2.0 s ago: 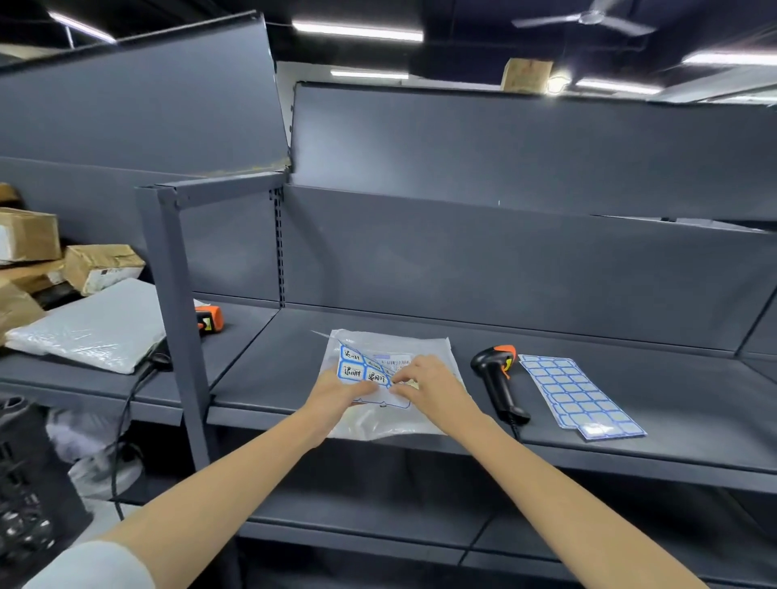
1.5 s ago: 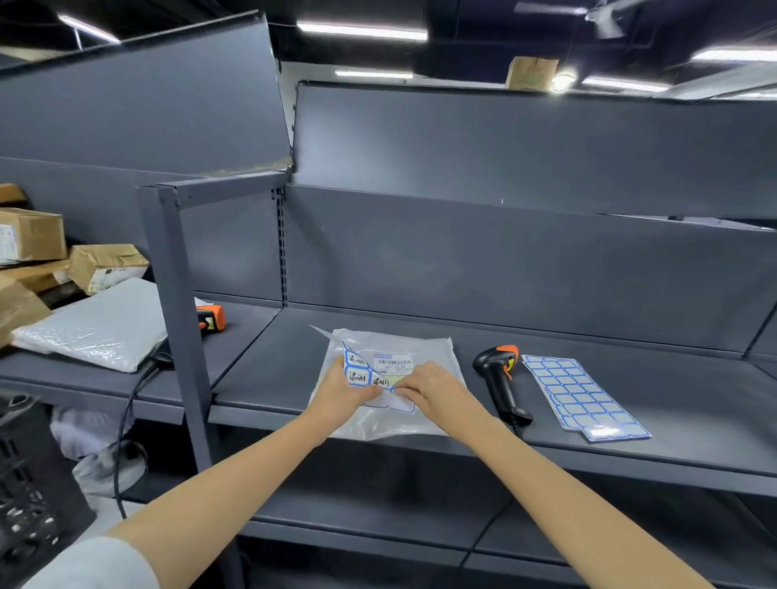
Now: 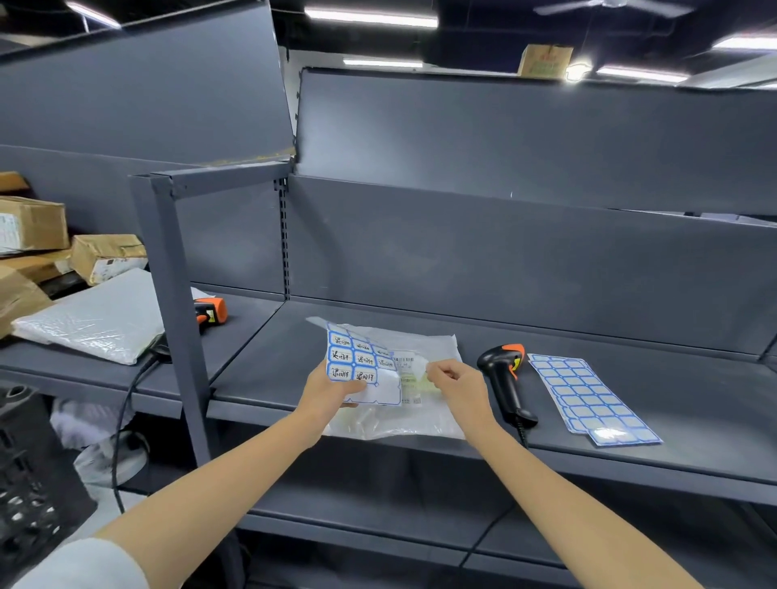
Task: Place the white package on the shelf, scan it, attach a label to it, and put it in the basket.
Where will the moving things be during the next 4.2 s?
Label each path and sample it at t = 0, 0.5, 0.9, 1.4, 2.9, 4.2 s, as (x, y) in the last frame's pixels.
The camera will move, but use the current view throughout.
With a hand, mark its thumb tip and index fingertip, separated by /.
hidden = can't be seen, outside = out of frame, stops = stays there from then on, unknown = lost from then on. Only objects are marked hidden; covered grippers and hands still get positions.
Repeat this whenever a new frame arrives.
sheet of handwritten blue-bordered labels: (361, 362) (324, 345) (324, 341) (331, 347) (587, 375) (588, 406)
small blue-bordered sticker label: (427, 374) (434, 382) (412, 396) (413, 397) (417, 397) (429, 395)
small blue-bordered sticker label: (365, 375) (332, 353) (329, 349) (335, 355) (596, 403) (607, 435)
left hand: (364, 383)/(354, 357) (329, 364)/(324, 339) (326, 360)/(323, 335) (335, 363)/(329, 338) (377, 370)/(372, 340) (365, 387)/(331, 388)
right hand: (430, 369)/(424, 374) (438, 381)/(439, 392) (418, 392)/(422, 403) (424, 392)/(429, 407) (619, 391)/(618, 372) (495, 376)/(503, 359)

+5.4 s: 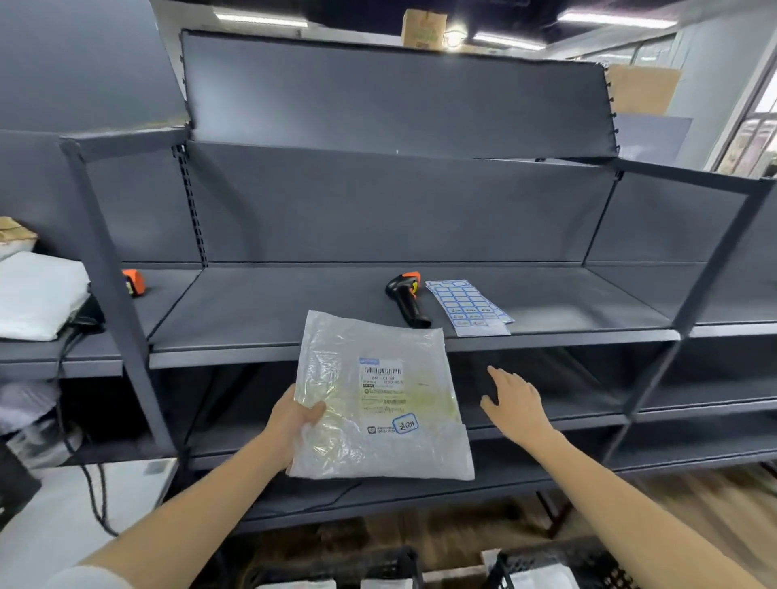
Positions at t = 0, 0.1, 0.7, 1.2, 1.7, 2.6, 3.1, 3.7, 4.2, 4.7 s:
large white plastic package: (380, 396) (410, 411) (528, 454) (571, 428) (609, 419) (632, 439) (615, 527) outside outside outside
small blue-bordered sticker label: (406, 424) (441, 443) (575, 494) (610, 457) (652, 442) (671, 457) (645, 550) outside outside outside
left hand: (326, 407)/(321, 387) (358, 425)/(350, 403) (481, 466)/(467, 438) (529, 428)/(522, 409) (576, 426)/(563, 407) (607, 453)/(584, 438) (568, 515)/(547, 503) outside/(512, 580) outside/(495, 570) (563, 534)/(539, 511)
right hand: (484, 393)/(492, 363) (516, 406)/(522, 373) (645, 438)/(644, 402) (658, 394)/(655, 366) (680, 383)/(674, 358) (662, 413)/(652, 420) (640, 519)/(638, 505) outside outside (599, 535)/(589, 511)

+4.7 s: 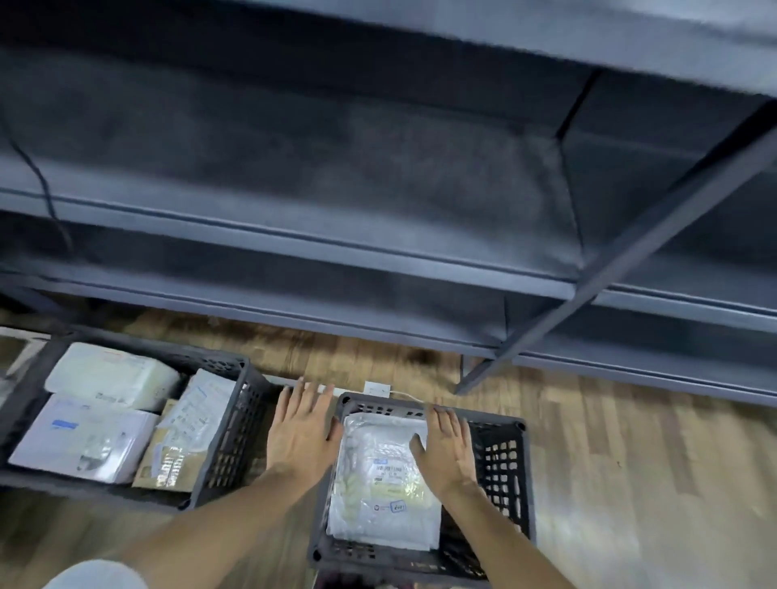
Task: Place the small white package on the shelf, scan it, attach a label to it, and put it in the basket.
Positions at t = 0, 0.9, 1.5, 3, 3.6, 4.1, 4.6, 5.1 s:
small white plastic package: (198, 410) (198, 410) (198, 410) (198, 410) (198, 410) (192, 402) (205, 405) (145, 384)
right hand: (415, 427)/(430, 394) outside unknown

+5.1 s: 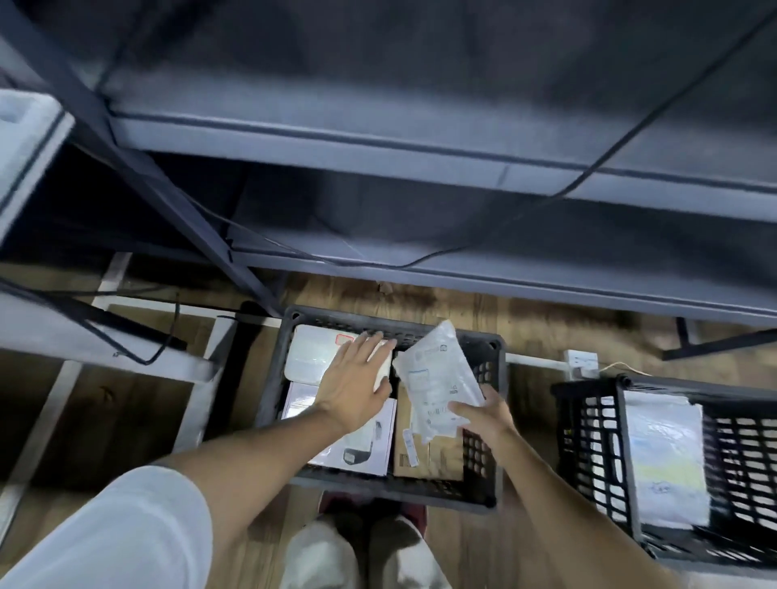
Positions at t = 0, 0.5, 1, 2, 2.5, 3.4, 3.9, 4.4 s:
small white plastic package: (437, 379) (615, 380) hidden hidden hidden hidden hidden hidden
left hand: (387, 370)/(392, 331) (430, 304)/(427, 254) unknown
right hand: (446, 404)/(472, 388) (575, 336)/(552, 289) unknown

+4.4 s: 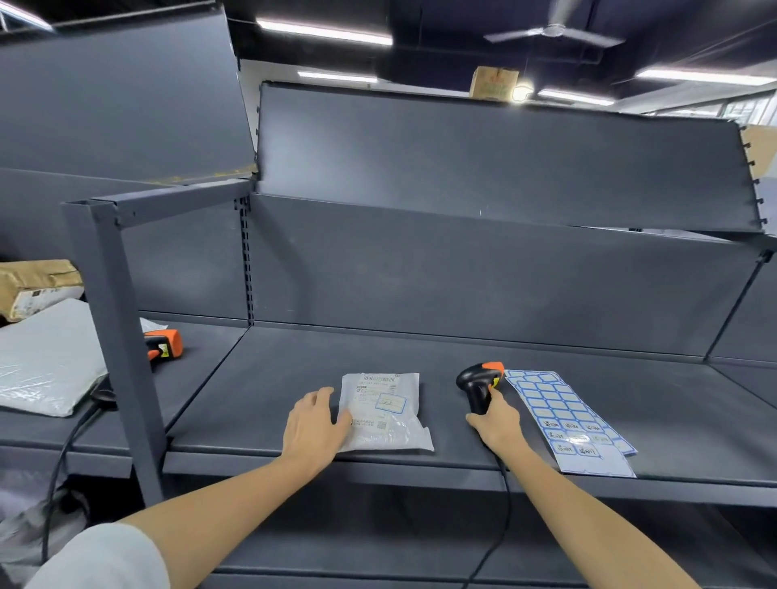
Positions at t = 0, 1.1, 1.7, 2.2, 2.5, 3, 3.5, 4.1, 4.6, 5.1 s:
sheet of handwritten blue-bordered labels: (566, 421) (570, 428) (586, 387) (438, 364) (400, 370) (388, 405) (376, 400) stops
small blue-bordered sticker label: (586, 452) (588, 454) (515, 429) (436, 402) (400, 412) (390, 414) (387, 416) (381, 415) (382, 415) (387, 406)
left hand: (344, 403)/(327, 383) (351, 421)/(335, 403) (350, 419)/(335, 402) (387, 398)/(390, 401) (385, 427)/(386, 415) (376, 429)/(382, 419) (373, 425)/(380, 419) (374, 418)/(380, 421) (370, 418)/(377, 418) (366, 417)/(373, 409)
right hand: (470, 417)/(484, 398) (584, 456)/(633, 464) (600, 420)/(593, 408) (463, 414)/(462, 397) (431, 416)/(429, 403) (419, 411)/(417, 396) (386, 414)/(381, 407) (390, 428)/(387, 422) (382, 412)/(378, 412) (392, 404)/(385, 409)

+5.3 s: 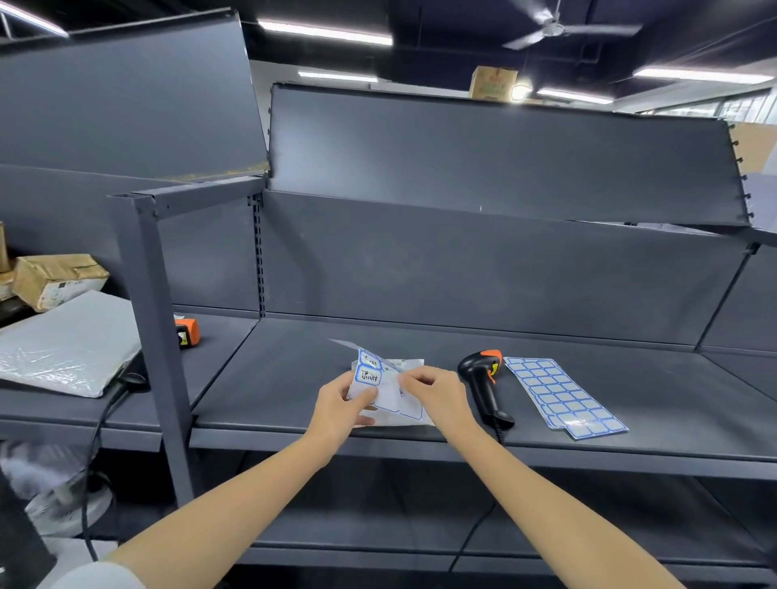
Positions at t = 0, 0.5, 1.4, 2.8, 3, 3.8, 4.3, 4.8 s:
small white plastic package: (398, 389) (398, 389) (398, 389) (398, 389) (398, 389) (398, 389) (407, 394) (414, 393)
sheet of handwritten blue-bordered labels: (381, 380) (358, 378) (298, 381) (299, 385) (296, 390) (370, 375) (529, 355) (566, 398)
left hand: (372, 390)/(377, 377) (344, 388)/(349, 372) (281, 398)/(271, 389) (295, 411)/(258, 403) (294, 420)/(268, 413) (364, 394)/(354, 359) (378, 381)/(376, 362) (380, 398)/(372, 378)
right hand: (403, 379)/(397, 389) (411, 372)/(407, 375) (403, 385)/(403, 392) (417, 384)/(412, 381) (414, 384)/(409, 379) (392, 365)/(384, 363) (548, 363)/(541, 347) (593, 404)/(591, 401)

